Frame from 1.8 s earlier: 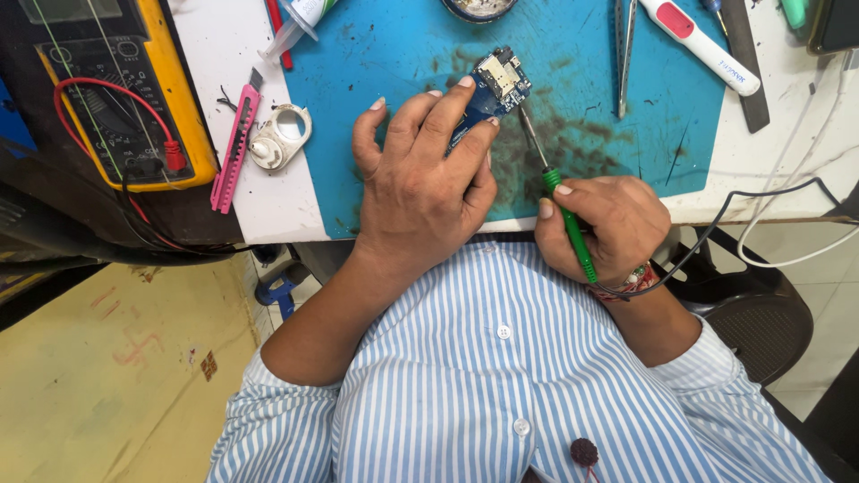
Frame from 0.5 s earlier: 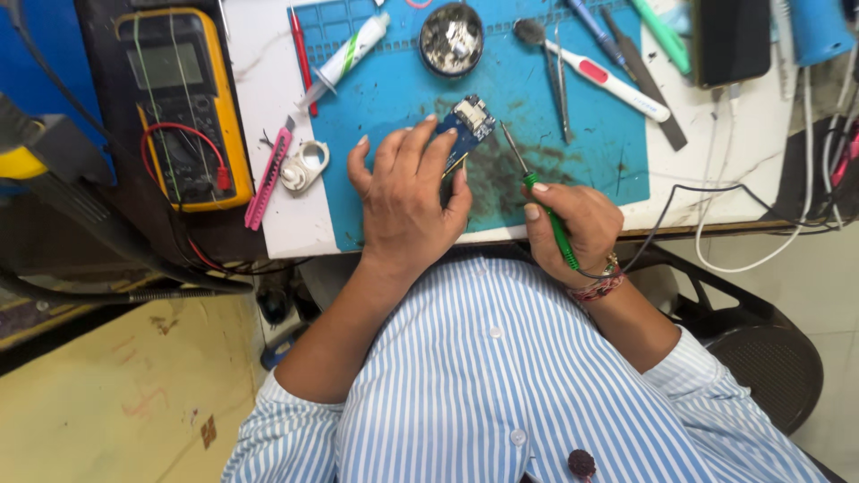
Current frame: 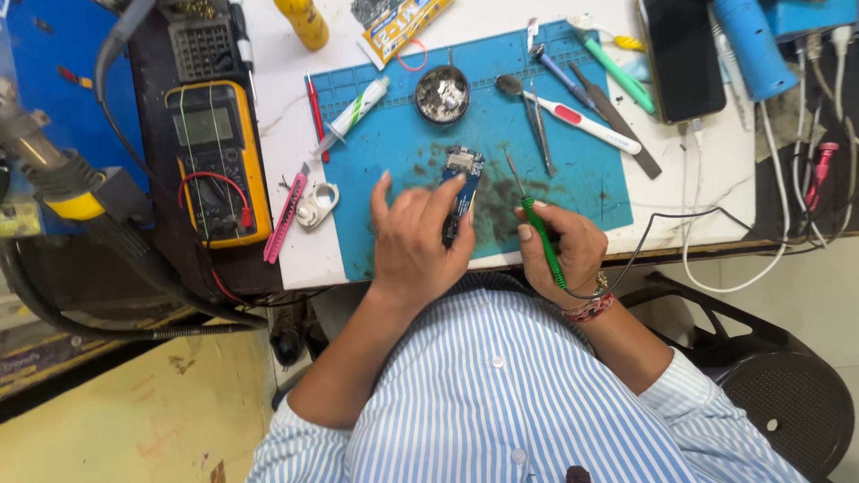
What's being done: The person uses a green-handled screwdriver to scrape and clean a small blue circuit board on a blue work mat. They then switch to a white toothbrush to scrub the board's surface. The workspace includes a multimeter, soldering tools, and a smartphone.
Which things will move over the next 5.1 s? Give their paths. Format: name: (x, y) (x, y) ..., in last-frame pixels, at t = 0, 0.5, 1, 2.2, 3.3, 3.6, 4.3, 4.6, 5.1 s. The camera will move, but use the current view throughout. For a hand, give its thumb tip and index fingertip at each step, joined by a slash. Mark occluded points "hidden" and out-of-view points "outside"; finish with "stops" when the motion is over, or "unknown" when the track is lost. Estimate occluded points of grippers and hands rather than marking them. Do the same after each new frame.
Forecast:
small blue circuit board: (460, 189) (485, 201) (494, 175) stops
left hand: (466, 218)/(458, 178) (468, 199)/(465, 161) (473, 183)/(471, 156) stops
right hand: (525, 225)/(537, 207) (535, 228)/(544, 213) (525, 227)/(536, 215) (516, 231)/(527, 219) stops

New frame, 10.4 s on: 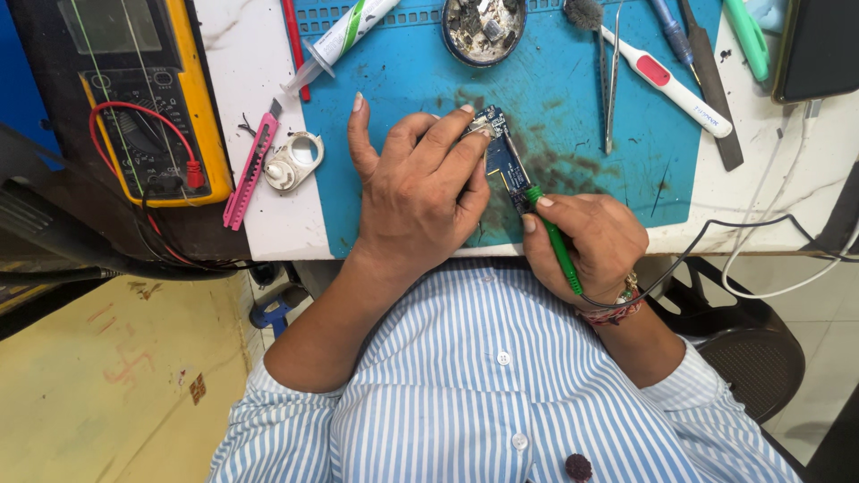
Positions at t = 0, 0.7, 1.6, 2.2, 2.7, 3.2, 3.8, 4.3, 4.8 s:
green-handled soldering iron: (541, 209) (536, 218) (540, 214) (549, 207) outside outside outside outside outside
black smartphone: (821, 40) (821, 40) (821, 40) (821, 40) (821, 40) (840, 12) (828, 44) (820, 65) (819, 63)
right hand: (530, 215)/(543, 205) (530, 218)/(542, 208) (527, 217)/(541, 206) (538, 214)/(551, 200) (778, 86)/(844, 63) (788, 27)/(808, 46) (808, 90)/outside (851, 104)/outside (832, 112)/outside

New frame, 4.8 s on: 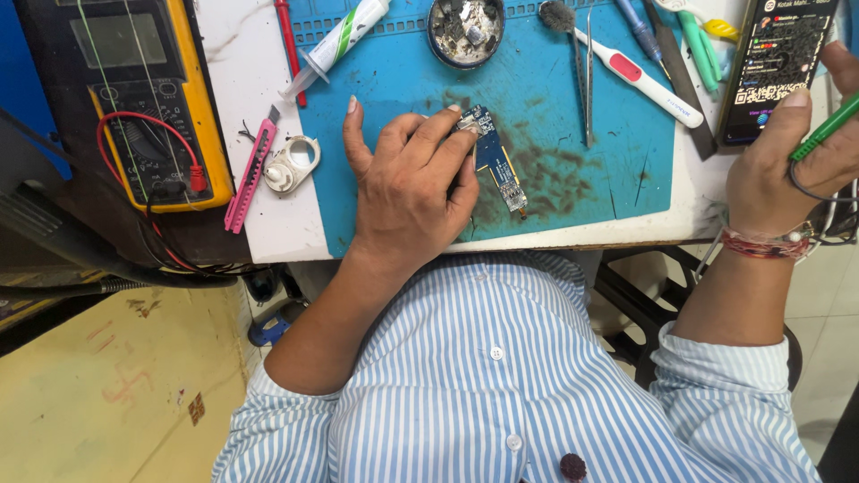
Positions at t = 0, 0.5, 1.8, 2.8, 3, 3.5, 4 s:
green-handled soldering iron: (835, 122) (832, 114) hidden (824, 127) (821, 121) (821, 130) (815, 48)
black smartphone: (776, 59) (774, 61) (747, 51) stops
right hand: (796, 105)/(831, 71) (786, 100)/(832, 63) (817, 93)/(800, 76) (804, 96)/(817, 60) (809, 84)/(822, 46) (801, 97)/(812, 60) (787, 63)/(799, 23)

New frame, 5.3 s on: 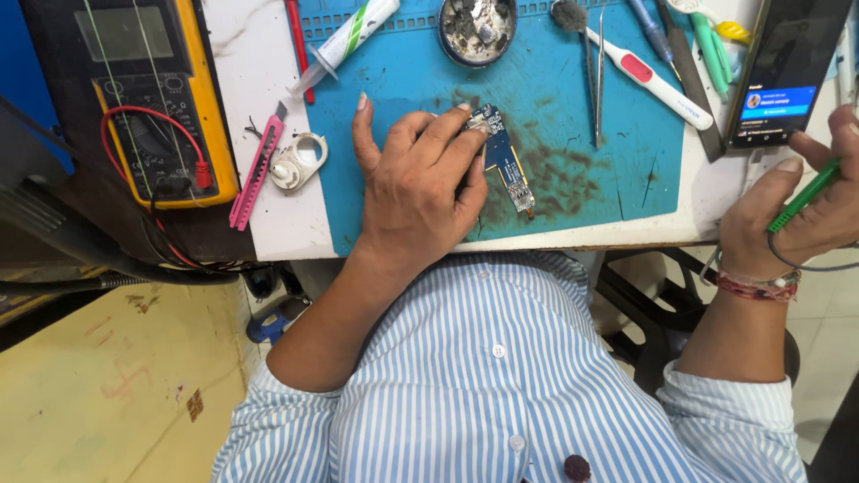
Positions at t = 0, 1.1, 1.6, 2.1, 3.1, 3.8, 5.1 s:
green-handled soldering iron: (819, 184) (826, 53) (810, 23) (631, 169) (545, 208) stops
small blue circuit board: (499, 152) (497, 148) (493, 148) (496, 146) (498, 150) (493, 154) (475, 147)
right hand: (798, 163)/(843, 125) (764, 76)/(820, 19) (751, 51)/(781, 12) (627, 191)/(637, 137) (534, 209)/(545, 195) stops

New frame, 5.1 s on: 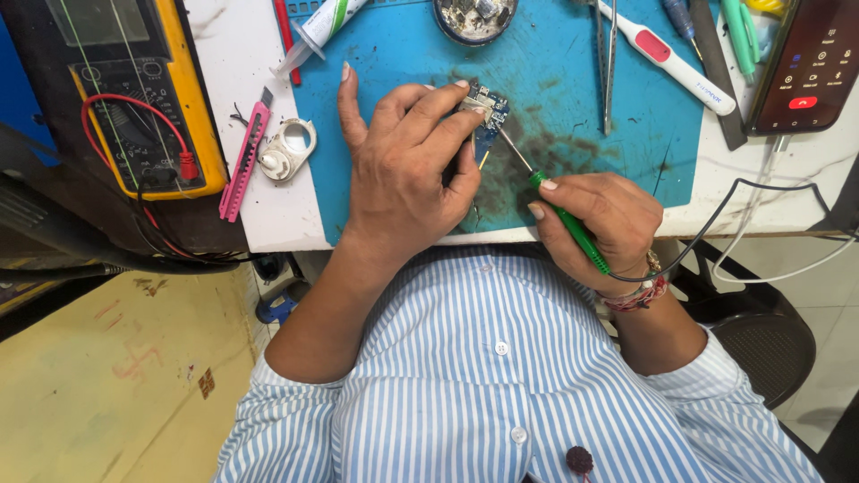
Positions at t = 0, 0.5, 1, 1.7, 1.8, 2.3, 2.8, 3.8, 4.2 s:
green-handled soldering iron: (552, 197) (552, 201) (552, 194) (555, 190) (556, 196) (554, 191) (534, 197) (549, 207) (547, 217)
left hand: (473, 145)/(478, 113) (472, 145)/(477, 113) (475, 140)/(479, 110) (396, 422)/(371, 413) (427, 406)/(393, 398) outside/(635, 480) (644, 469)/(619, 432) (458, 181)/(459, 117) (455, 184)/(465, 121)
right hand: (536, 201)/(548, 185) (538, 202)/(548, 186) (538, 200)/(549, 187) (542, 195)/(552, 179) (544, 197)/(553, 182) (539, 188)/(549, 174) (523, 192)/(532, 184) (539, 206)/(545, 196) (536, 215)/(543, 208)

